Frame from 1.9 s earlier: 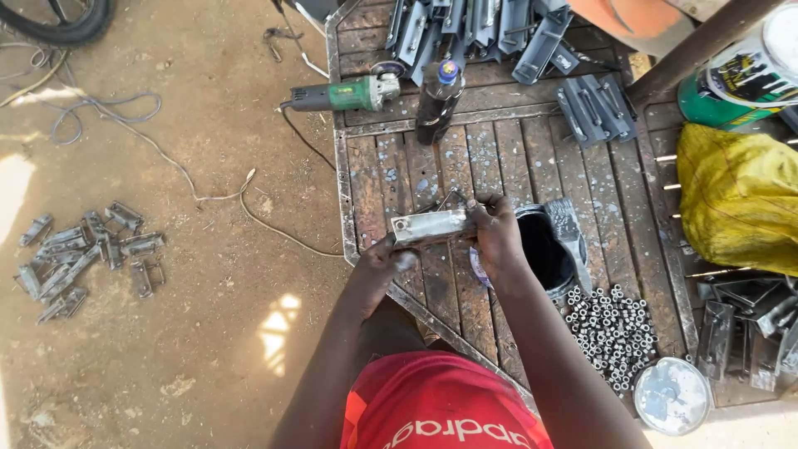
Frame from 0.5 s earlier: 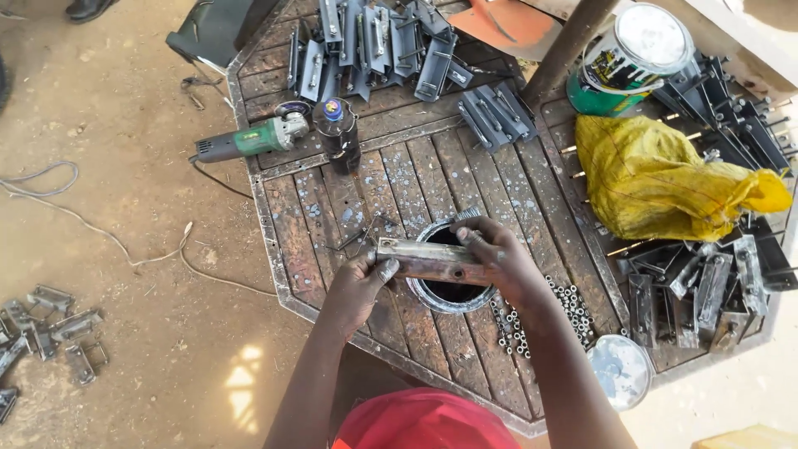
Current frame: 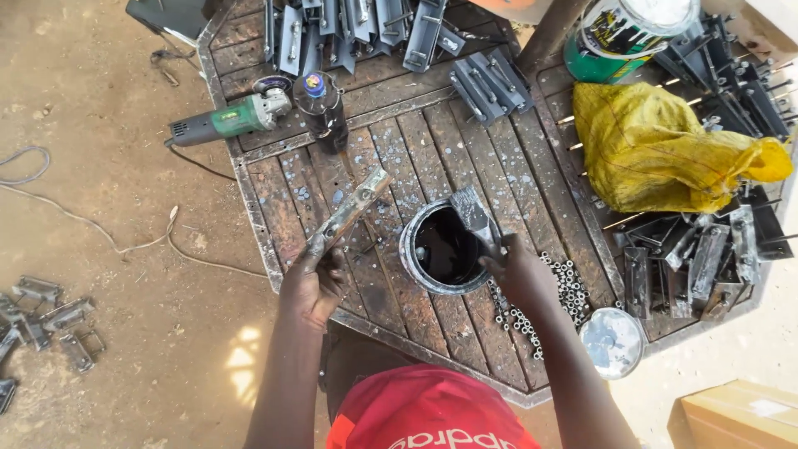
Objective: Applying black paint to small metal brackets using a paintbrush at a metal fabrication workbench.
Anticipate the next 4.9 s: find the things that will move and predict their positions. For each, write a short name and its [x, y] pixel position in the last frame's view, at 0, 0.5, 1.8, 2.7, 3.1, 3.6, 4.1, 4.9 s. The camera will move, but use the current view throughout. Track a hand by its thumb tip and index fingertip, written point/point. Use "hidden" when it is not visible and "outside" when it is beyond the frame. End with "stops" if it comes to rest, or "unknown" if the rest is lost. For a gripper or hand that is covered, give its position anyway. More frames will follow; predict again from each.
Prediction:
metal angle bracket: [348, 215] [372, 215] [388, 211] [421, 241] [426, 242] [421, 235] [439, 241] [442, 244]
paintbrush: [480, 226] [515, 220] [481, 235] [482, 247] [505, 245] [518, 251] [498, 235] [510, 240]
left hand: [324, 240]/[330, 239] [337, 241]/[337, 243] [347, 222]/[356, 219] [386, 237]/[397, 247] [379, 239]/[389, 246] [373, 232]/[383, 235] [403, 231]/[415, 244] [401, 236]/[413, 247]
right hand: [484, 263]/[500, 248] [535, 213]/[537, 209] [494, 243]/[489, 233] [504, 248]/[498, 241] [526, 248]/[521, 239] [538, 254]/[533, 247] [518, 236]/[510, 228] [527, 241]/[519, 233]

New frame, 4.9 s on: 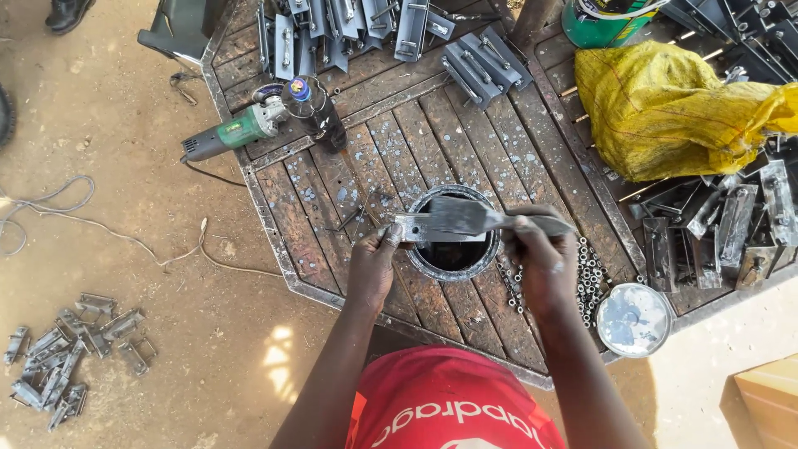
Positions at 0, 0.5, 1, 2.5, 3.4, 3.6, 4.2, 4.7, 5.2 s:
metal angle bracket: [436, 231] [432, 228] [458, 253] [442, 223] [458, 249] [451, 239] [424, 219] [436, 228] [421, 215]
paintbrush: [494, 220] [556, 224] [459, 197] [536, 207] [482, 200] [469, 185] [549, 215] [468, 210] [552, 217]
left hand: [395, 226]/[409, 236] [393, 239]/[398, 237] [423, 247]/[431, 242] [397, 230]/[405, 222] [426, 243]/[428, 245] [414, 241]/[416, 240] [377, 220]/[391, 228] [394, 222]/[404, 240] [379, 215]/[388, 223]
right hand: [516, 219]/[509, 212] [574, 217]/[570, 222] [464, 185]/[461, 191] [565, 193]/[559, 202] [489, 188]/[483, 190] [485, 165]/[480, 172] [572, 206]/[567, 208] [489, 202]/[482, 200] [565, 211]/[556, 215]

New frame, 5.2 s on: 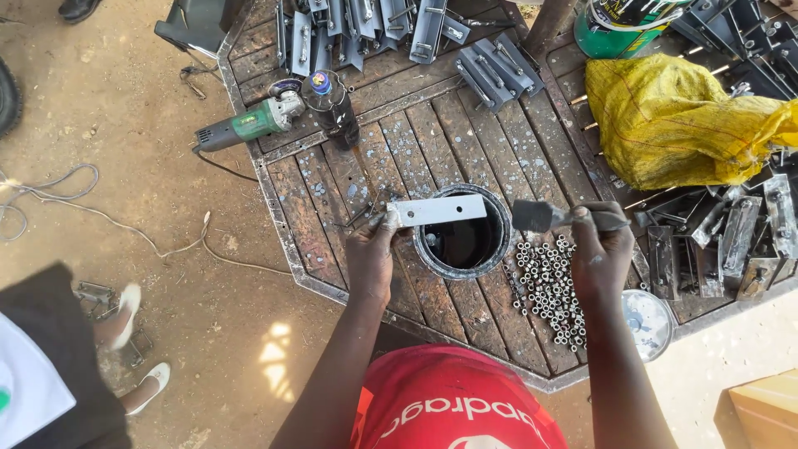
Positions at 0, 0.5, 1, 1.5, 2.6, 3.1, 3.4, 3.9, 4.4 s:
metal angle bracket: [436, 210] [451, 207] [440, 219] [443, 250] [453, 224] [446, 234] [440, 236] [440, 233] [432, 227]
paintbrush: [565, 217] [518, 221] [522, 216] [523, 223] [485, 219] [483, 241] [552, 220] [523, 222] [529, 218]
left hand: [396, 208]/[404, 217] [428, 215]/[425, 218] [440, 225]/[440, 223] [427, 236]/[433, 229] [406, 222]/[412, 225] [410, 218]/[413, 220] [397, 219]/[396, 227] [395, 224]/[400, 232] [386, 215]/[393, 220]
right hand: [578, 212]/[569, 215] [436, 231]/[442, 219] [444, 225]/[453, 219] [450, 248]/[450, 235] [520, 176]/[503, 212] [488, 218]/[485, 233] [574, 196]/[560, 218] [544, 220]/[537, 214] [542, 221]/[535, 213]

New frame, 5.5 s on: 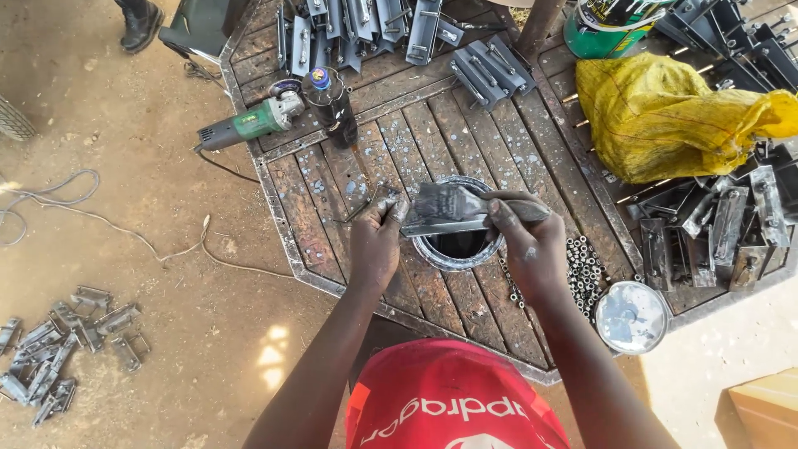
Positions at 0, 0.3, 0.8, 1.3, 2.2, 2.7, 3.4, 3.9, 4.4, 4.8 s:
metal angle bracket: [444, 221] [445, 212] [446, 217] [440, 207] [436, 205] [398, 195] [411, 206] [445, 213] [450, 202] [445, 206]
paintbrush: [476, 207] [479, 204] [482, 203] [500, 193] [558, 200] [491, 207] [508, 207] [492, 200] [476, 199] [556, 183]
left hand: [404, 200]/[409, 203] [404, 200]/[410, 201] [401, 203]/[406, 204] [394, 196]/[401, 199] [385, 191]/[391, 196] [352, 184]/[361, 187] [361, 200]/[368, 203] [403, 202]/[410, 206] [402, 188]/[410, 193] [400, 192]/[404, 202]
right hand: [495, 205]/[484, 203] [496, 209]/[483, 211] [499, 195]/[491, 205] [518, 194]/[509, 199] [572, 206]/[566, 193] [491, 207]/[491, 199] [525, 199]/[522, 202] [521, 203]/[508, 194] [493, 197]/[484, 203] [577, 183]/[566, 181]

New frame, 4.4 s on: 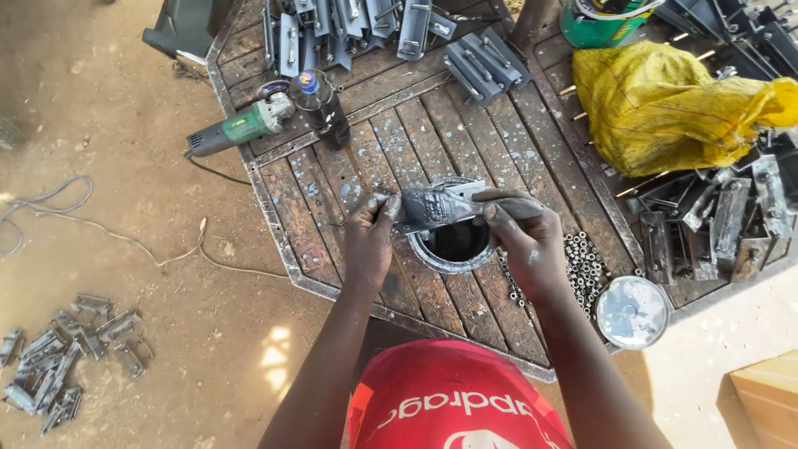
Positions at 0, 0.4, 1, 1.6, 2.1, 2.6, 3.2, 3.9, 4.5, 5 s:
metal angle bracket: [443, 207] [437, 211] [449, 213] [452, 219] [463, 218] [447, 228] [445, 220] [422, 218] [452, 232] [453, 234]
paintbrush: [468, 207] [549, 184] [535, 204] [552, 211] [499, 215] [579, 200] [526, 202] [577, 205] [488, 188] [528, 194]
left hand: [392, 195]/[402, 199] [390, 199]/[396, 208] [408, 203]/[412, 211] [409, 205]/[412, 212] [419, 215]/[422, 219] [408, 220]/[410, 217] [401, 205]/[403, 219] [378, 203]/[390, 211] [402, 227]/[420, 231] [401, 229]/[425, 236]
right hand: [485, 204]/[476, 210] [571, 184]/[560, 182] [565, 186]/[548, 194] [578, 193]/[569, 210] [525, 197]/[516, 214] [607, 193]/[593, 207] [545, 195]/[536, 199] [600, 196]/[583, 198] [515, 165]/[507, 182] [557, 177]/[543, 192]

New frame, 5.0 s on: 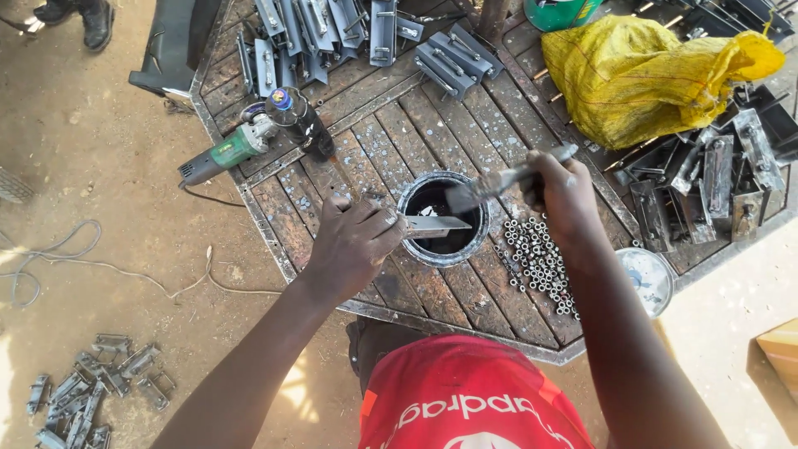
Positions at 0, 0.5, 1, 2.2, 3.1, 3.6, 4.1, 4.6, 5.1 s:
metal angle bracket: [430, 226] [381, 221] [417, 220] [415, 203] [386, 196] [382, 213] [399, 220] [406, 232] [369, 265]
paintbrush: [505, 180] [551, 204] [470, 206] [486, 188] [495, 189] [459, 203] [439, 205] stops
left hand: [379, 227]/[403, 230] [334, 220]/[342, 237] [382, 251]/[380, 258] [392, 237]/[391, 244] [362, 234]/[369, 234] [367, 251]/[376, 266] [393, 254]/[404, 259] [397, 250]/[410, 259] [370, 263]/[360, 259]
right hand: [531, 159]/[520, 175] [571, 185]/[559, 201] [494, 196]/[476, 201] [511, 180]/[496, 193] [504, 208]/[492, 189] [473, 255]/[461, 218] [412, 267]/[415, 258] [411, 254]/[415, 261] [366, 263]/[378, 255]

